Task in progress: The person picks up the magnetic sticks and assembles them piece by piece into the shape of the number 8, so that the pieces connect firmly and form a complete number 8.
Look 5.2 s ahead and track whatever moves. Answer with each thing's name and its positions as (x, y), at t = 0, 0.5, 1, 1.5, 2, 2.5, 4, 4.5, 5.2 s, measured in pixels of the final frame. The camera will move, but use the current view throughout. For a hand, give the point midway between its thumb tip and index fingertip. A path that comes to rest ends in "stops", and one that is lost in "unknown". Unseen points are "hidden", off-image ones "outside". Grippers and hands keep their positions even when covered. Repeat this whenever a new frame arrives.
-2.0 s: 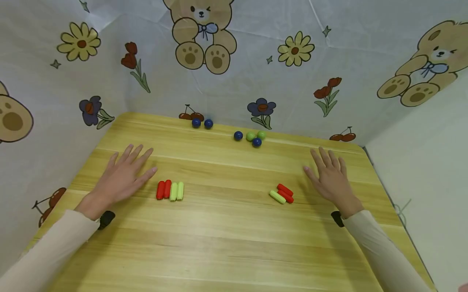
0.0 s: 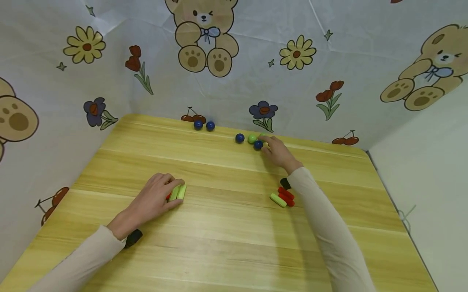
yellow-green magnetic stick: (181, 192) (182, 192) (185, 188) (188, 186) (192, 184) (200, 182) (231, 176) (234, 176) (235, 175)
blue magnetic ball: (258, 145) (259, 150) (257, 156) (258, 165) (258, 168) (256, 170) (247, 177) stops
left hand: (185, 192) (186, 192) (188, 189) (187, 187) (191, 185) (199, 184) (231, 175) (235, 176) (233, 160)
right hand: (263, 143) (261, 149) (259, 156) (260, 165) (259, 168) (256, 170) (248, 178) stops

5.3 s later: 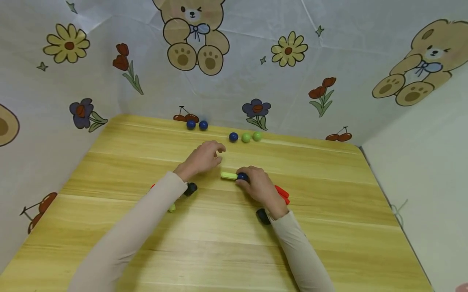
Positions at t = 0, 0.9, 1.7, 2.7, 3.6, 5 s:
blue magnetic ball: (233, 137) (234, 137) (221, 151) (214, 174) stops
left hand: (227, 154) (240, 138) (228, 153) (219, 174) (214, 172) (166, 195)

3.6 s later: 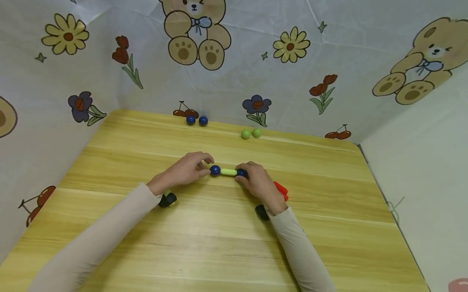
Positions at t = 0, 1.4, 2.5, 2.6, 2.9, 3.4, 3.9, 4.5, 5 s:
red magnetic stick: hidden (160, 188) (171, 177) (175, 176) (184, 173) (201, 173) (209, 179) (213, 181) (214, 182)
left hand: (214, 168) (165, 190) (176, 177) (180, 177) (190, 174) (209, 176) (216, 181) (220, 181) (220, 181)

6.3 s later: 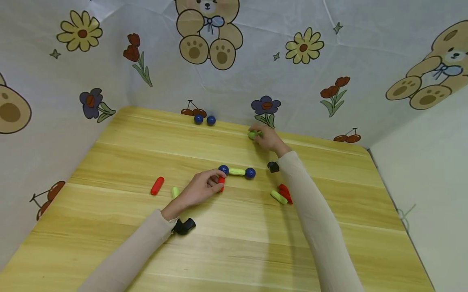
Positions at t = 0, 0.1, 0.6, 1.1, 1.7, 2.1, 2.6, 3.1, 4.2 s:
green magnetic ball: (252, 135) (252, 135) (253, 141) (255, 146) (243, 179) (233, 192) (223, 200) stops
right hand: (255, 133) (254, 135) (255, 139) (256, 148) (244, 182) (234, 197) (224, 203) stops

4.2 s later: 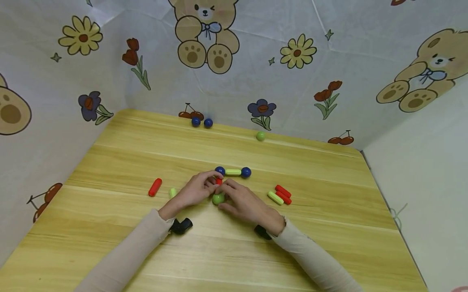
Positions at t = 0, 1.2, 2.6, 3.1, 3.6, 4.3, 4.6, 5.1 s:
yellow-green magnetic stick: (276, 198) (275, 196) (240, 192) (231, 195) stops
left hand: (223, 184) (225, 192) (224, 195) (224, 195) (226, 196) stops
right hand: (220, 201) (274, 198) (239, 195) (229, 196) (228, 197) (235, 197) (244, 183) (260, 156)

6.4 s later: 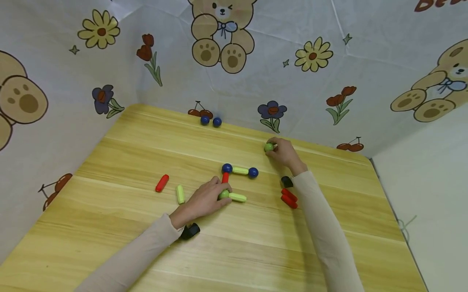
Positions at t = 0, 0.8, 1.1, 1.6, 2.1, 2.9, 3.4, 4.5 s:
green magnetic ball: (269, 148) (267, 180) (259, 198) (254, 202) stops
red magnetic stick: (290, 195) (290, 195) (290, 195) (290, 195) (290, 195) (289, 194) (289, 194) (258, 186)
left hand: (233, 199) (234, 199) (234, 199) (234, 200) (235, 200) (237, 199) (249, 200) (251, 200)
right hand: (270, 148) (265, 182) (257, 200) (252, 205) (251, 204) (284, 189) (290, 194) (258, 182)

